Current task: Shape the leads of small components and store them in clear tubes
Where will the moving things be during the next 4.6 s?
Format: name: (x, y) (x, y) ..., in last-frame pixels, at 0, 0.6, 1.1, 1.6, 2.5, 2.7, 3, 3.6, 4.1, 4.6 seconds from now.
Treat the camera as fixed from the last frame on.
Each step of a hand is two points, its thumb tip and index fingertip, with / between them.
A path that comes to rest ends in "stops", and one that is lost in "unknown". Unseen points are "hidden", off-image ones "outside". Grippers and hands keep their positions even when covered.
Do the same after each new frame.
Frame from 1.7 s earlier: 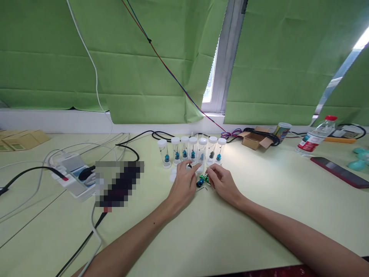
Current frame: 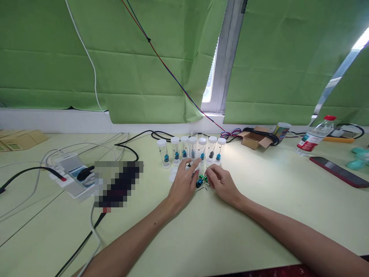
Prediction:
blue component with metal lead: (199, 182) (199, 182) (199, 182) (199, 182) (198, 182) (198, 179) (198, 176) (201, 169) (202, 165) (205, 161)
left hand: (196, 171)/(201, 159) (196, 170)/(201, 160) (196, 171)/(200, 160) (197, 173)/(202, 164) (195, 172)/(201, 160) (194, 171)/(198, 158) (192, 170)/(196, 156) (191, 170)/(186, 150) (183, 172)/(189, 158) (178, 175)/(187, 165)
right hand: (209, 170)/(209, 178) (205, 173)/(206, 177) (207, 172)/(207, 178) (205, 173)/(204, 178) (206, 173)/(206, 180) (208, 172)/(208, 178) (210, 169)/(211, 176) (216, 163)/(215, 169) (220, 161)/(218, 166) (224, 159)/(221, 163)

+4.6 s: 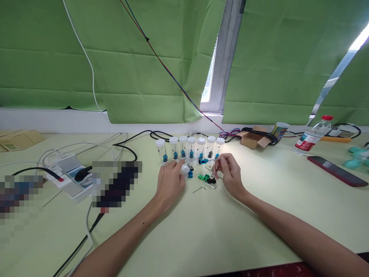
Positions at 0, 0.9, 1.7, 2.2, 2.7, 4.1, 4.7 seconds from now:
clear plastic tube: (185, 165) (187, 169) (188, 170) (189, 171) stops
blue component with metal lead: (204, 161) (200, 165) (197, 167) (197, 169) (196, 170) stops
left hand: (177, 175)/(185, 165) (181, 175)/(190, 165) (184, 176)/(192, 165) (185, 176)/(194, 166) (186, 177)/(194, 167) stops
right hand: (222, 158)/(220, 163) (219, 160)/(217, 164) (214, 162)/(214, 164) (214, 163)/(212, 165) (212, 163)/(212, 165) (211, 165)/(210, 168) (213, 163)/(211, 163)

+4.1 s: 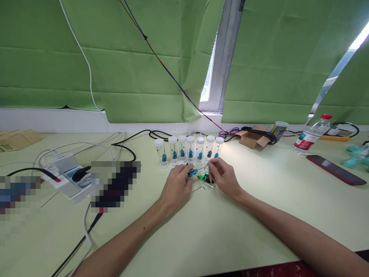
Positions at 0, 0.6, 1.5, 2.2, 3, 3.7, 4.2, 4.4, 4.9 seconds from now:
right hand: (210, 165)/(209, 168) (213, 163)/(210, 163) (206, 168)/(205, 166) (211, 164)/(206, 164) (208, 164)/(202, 166) (207, 167)/(201, 169) (206, 168)/(200, 169) (206, 169)/(200, 170) (205, 171)/(202, 173)

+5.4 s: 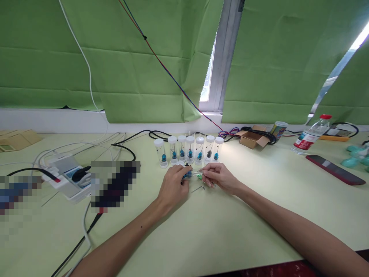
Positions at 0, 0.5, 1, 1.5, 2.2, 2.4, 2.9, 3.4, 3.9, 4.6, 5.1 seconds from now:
clear plastic tube: (190, 174) (189, 174) (189, 165) (188, 163) (189, 163) (189, 162) (187, 161) (187, 162) (187, 166) (192, 170) (193, 170)
blue component with metal lead: (188, 175) (188, 175) (185, 169) (186, 170) (187, 170) (187, 170) (185, 169) (183, 168) (182, 170) (187, 173) (188, 174)
small metal hex key: (198, 189) (198, 189) (198, 189) (198, 189) (198, 189) (197, 189) (197, 185) (199, 174) (205, 159) (203, 165) (203, 166)
left hand: (181, 181)/(192, 170) (181, 180)/(192, 170) (185, 173)/(188, 161) (193, 169)/(188, 162) (195, 170)/(189, 166) (194, 170)/(188, 165) (191, 168)/(187, 162) (188, 169)/(187, 162) (186, 172)/(188, 163) (190, 174)/(192, 165) (191, 175)/(194, 165)
right hand: (204, 172)/(203, 175) (204, 172)/(203, 175) (209, 160)/(207, 168) (210, 161)/(209, 169) (199, 188)/(199, 187) (200, 186)/(200, 188) (201, 183)/(201, 188) (203, 175)/(202, 178) (212, 165)/(207, 164) stops

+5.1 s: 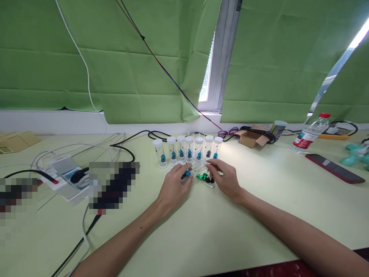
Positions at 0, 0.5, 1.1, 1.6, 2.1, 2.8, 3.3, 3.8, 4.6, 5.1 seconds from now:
clear plastic tube: (192, 170) (193, 171) (192, 169) (175, 162) (172, 166) (175, 167) (179, 168) stops
blue component with metal lead: (187, 174) (188, 175) (186, 173) (175, 166) (172, 169) (175, 171) (178, 172) stops
white tube cap: hidden hidden hidden (184, 179) (184, 179) (184, 179) (184, 179) (190, 180) (195, 182) (198, 182)
left hand: (190, 176)/(193, 166) (191, 176)/(195, 168) (191, 174)/(193, 165) (182, 162)/(177, 159) (178, 167)/(176, 168) (182, 167)/(179, 166) (184, 170)/(183, 167) stops
right hand: (210, 165)/(206, 164) (210, 166)/(207, 167) (212, 164)/(209, 166) (211, 164)/(208, 168) (207, 167)/(207, 172) (201, 177)/(197, 176) (197, 193)/(188, 183) (197, 192)/(190, 184) (198, 186)/(193, 181) (197, 190)/(193, 178)

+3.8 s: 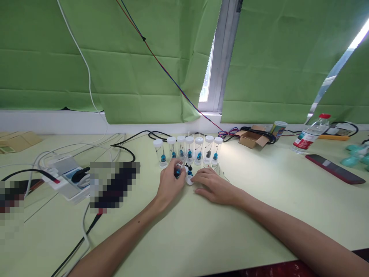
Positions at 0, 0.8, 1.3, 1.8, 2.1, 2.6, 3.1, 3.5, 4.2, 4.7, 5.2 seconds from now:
clear plastic tube: (179, 168) (181, 168) (181, 168) (181, 169) (182, 169) (186, 170) (190, 171) (189, 171) (186, 171) (187, 170) (176, 161)
blue component with metal lead: (178, 172) (179, 172) (179, 173) (179, 174) (179, 173) (182, 174) (184, 175) (185, 175) (182, 175) (183, 174) (171, 168)
white tube cap: (190, 180) (195, 182) (198, 182) (200, 177) (201, 171) (205, 167) (205, 168) (204, 167) (196, 195) (197, 190) (183, 147)
left hand: (184, 169)/(183, 167) (184, 170)/(185, 167) (184, 170)/(185, 167) (184, 171)/(185, 168) (184, 171)/(186, 169) (185, 174)/(189, 169) (186, 176)/(190, 171) (186, 176)/(191, 172) (185, 175)/(189, 168) (185, 174)/(189, 168) (175, 167)/(177, 164)
right hand: (197, 192)/(190, 184) (198, 186)/(193, 181) (197, 190)/(193, 178) (201, 181)/(193, 176) (203, 174)/(197, 170) (208, 169)/(204, 163) (204, 174)/(203, 163) (204, 172)/(203, 163) (198, 204)/(193, 191) (202, 196)/(194, 185) (189, 150)/(177, 141)

